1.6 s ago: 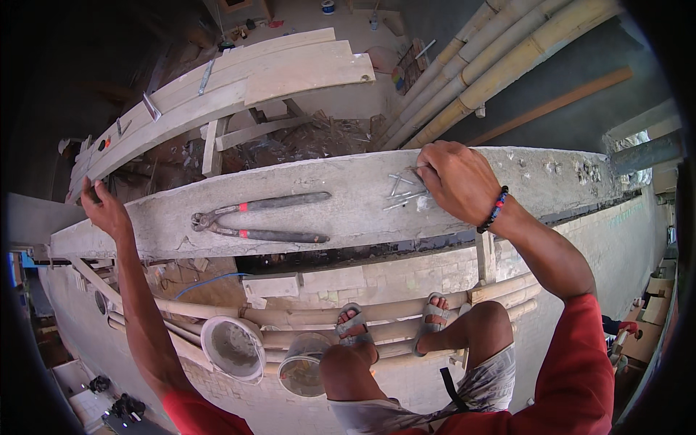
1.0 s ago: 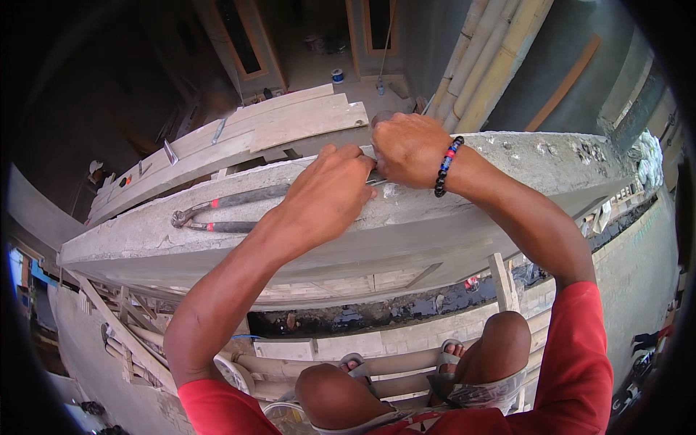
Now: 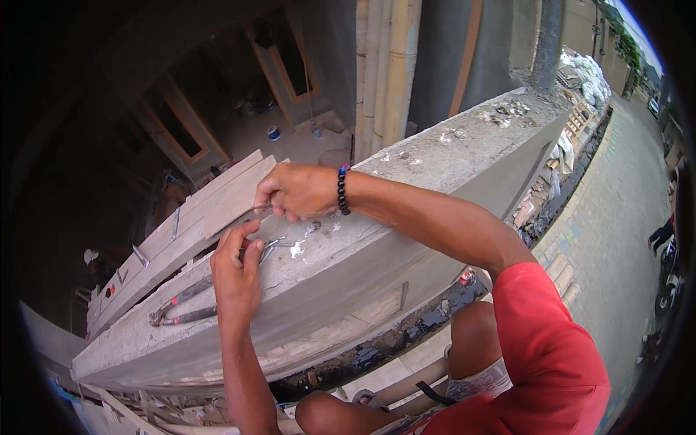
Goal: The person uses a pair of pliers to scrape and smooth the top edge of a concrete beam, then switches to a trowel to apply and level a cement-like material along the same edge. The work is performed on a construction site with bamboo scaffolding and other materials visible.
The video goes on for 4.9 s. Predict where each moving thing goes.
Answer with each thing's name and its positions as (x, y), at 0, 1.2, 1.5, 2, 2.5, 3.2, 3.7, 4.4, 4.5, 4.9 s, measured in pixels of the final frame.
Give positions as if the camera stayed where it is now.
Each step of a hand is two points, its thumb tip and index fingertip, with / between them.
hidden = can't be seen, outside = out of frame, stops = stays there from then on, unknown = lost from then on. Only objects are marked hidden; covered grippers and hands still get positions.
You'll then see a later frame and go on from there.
bunch of metal nails: (271, 246) hidden hidden (264, 235) (277, 190) hidden hidden hidden hidden hidden
left hand: (260, 245)/(257, 229) (245, 240)/(247, 228) (247, 237)/(248, 226) (251, 235)/(253, 222) (252, 235)/(254, 223) (252, 247)/(249, 243) (249, 253)/(244, 249) (252, 259)/(248, 255) stops
right hand: (277, 201)/(262, 205) (264, 247)/(267, 242) (279, 249)/(283, 242) (289, 237)/(292, 231) (285, 194)/(300, 190) (529, 56)/(531, 57) (523, 57)/(526, 56) (524, 70)/(525, 65) stops

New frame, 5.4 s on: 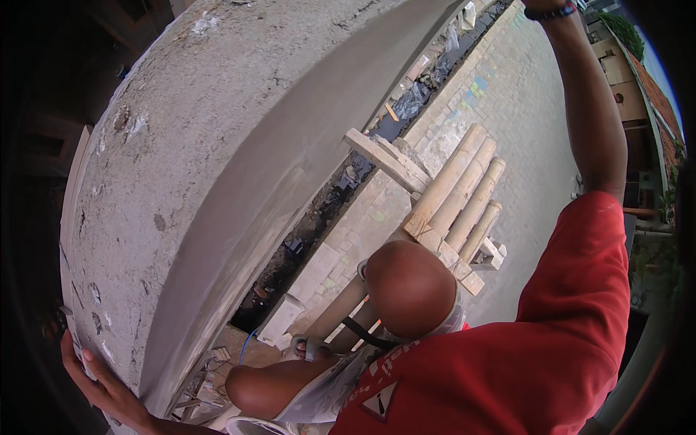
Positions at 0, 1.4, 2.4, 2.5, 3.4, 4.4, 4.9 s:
steel trowel with wooden handle: hidden (517, 136) outside outside outside outside outside
left hand: (80, 351)/(64, 332) (86, 324)/(73, 305) (95, 327)/(76, 309) stops
right hand: outside (499, 193)/(508, 156) (470, 45)/(468, 4) (457, 29)/outside (501, 58)/(497, 21) outside (468, 4)/outside

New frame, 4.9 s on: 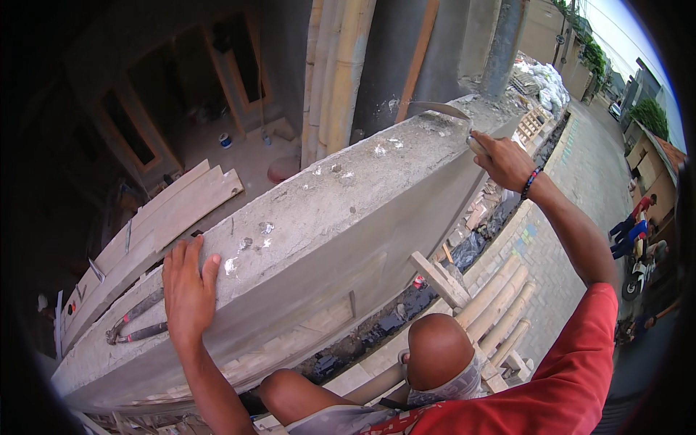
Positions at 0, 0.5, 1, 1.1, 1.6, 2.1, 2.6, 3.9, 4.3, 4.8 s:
steel trowel with wooden handle: (457, 115) (443, 128) (406, 165) (445, 129) (432, 127) (350, 225) (343, 219) (333, 180) (296, 203) (358, 160)
left hand: (214, 260)/(197, 241) (213, 259)/(194, 240) (209, 261)/(190, 241) (223, 257)/(203, 238) (216, 258)/(197, 240) (217, 256)/(199, 239) (216, 257)/(197, 242) (188, 260)/(173, 222) (185, 269)/(166, 221) (188, 268)/(176, 222)
right hand: (479, 159)/(474, 134) (469, 180)/(463, 148) (449, 219)/(440, 184) (470, 174)/(467, 148) (458, 183)/(463, 161) (408, 219)/(399, 191) (402, 208)/(380, 174) (380, 168)/(364, 141) (341, 183)/(323, 156) (397, 153)/(386, 127)

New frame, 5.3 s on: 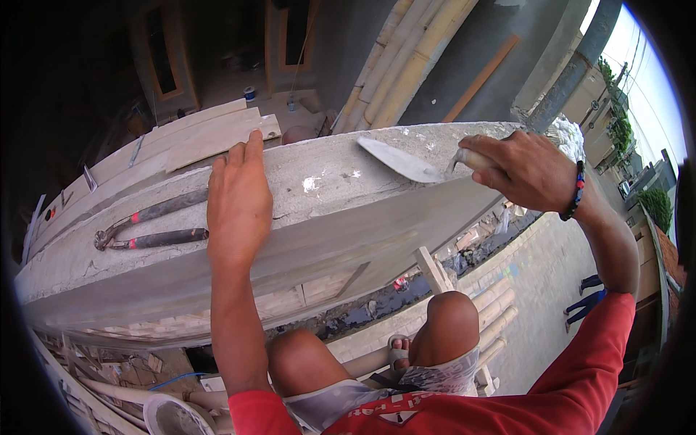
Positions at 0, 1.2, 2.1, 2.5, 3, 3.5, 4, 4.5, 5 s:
steel trowel with wooden handle: (424, 171) (535, 150) (506, 143) (507, 156) (509, 140) (534, 141) (532, 134) (543, 145) (520, 106)
left hand: (243, 179)/(250, 134) (261, 174)/(267, 149) (251, 170)/(251, 152) (247, 170)/(244, 154) (249, 170)/(245, 158) (252, 171)/(247, 156) (252, 171)/(249, 157) (251, 172)/(246, 158) (243, 172)/(242, 157)
right hand: (482, 172)/(474, 147) (552, 158)/(551, 148) (538, 156)/(535, 148) (535, 167)/(531, 152) (541, 153)/(540, 140) (552, 152)/(553, 142) (551, 143)/(552, 137) (562, 154)/(562, 148) (544, 119)/(543, 106)

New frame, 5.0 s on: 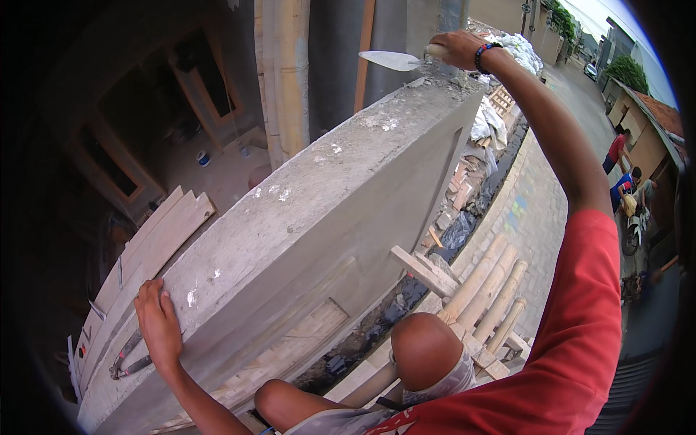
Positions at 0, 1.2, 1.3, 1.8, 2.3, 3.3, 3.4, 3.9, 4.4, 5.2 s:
steel trowel with wooden handle: (409, 62) (503, 156) (486, 139) (479, 127) (478, 114) (475, 115) (494, 121) (463, 107) (498, 118) (464, 106)
left hand: (161, 295)/(157, 282) (170, 267)/(159, 258) (161, 280)/(149, 262) (160, 267)/(150, 257) (169, 275)/(157, 267) stops
right hand: (443, 60)/(436, 46) (480, 183)/(488, 170) (470, 163)/(473, 158) (463, 145)/(471, 141) (460, 133)/(471, 129) (458, 138)/(469, 131) (471, 139)/(483, 134) (453, 134)/(462, 124) (468, 131)/(481, 128) (466, 132)/(464, 121)

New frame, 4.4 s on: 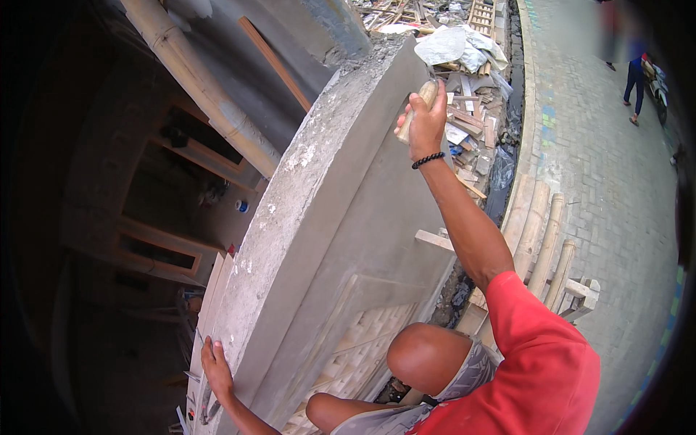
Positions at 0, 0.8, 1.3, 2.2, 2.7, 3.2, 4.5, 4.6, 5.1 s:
steel trowel with wooden handle: (435, 62) (384, 77) (455, 54) (443, 40) (394, 62) (413, 53) (390, 95) (358, 96) (370, 25)
right hand: (406, 100)/(425, 82) (398, 107)/(399, 89) (438, 78)/(445, 69) (422, 66)/(431, 60) (412, 86)/(412, 84) (420, 86)/(422, 85) (412, 132)/(415, 130) (378, 124)/(383, 123) (412, 43)/(409, 25)

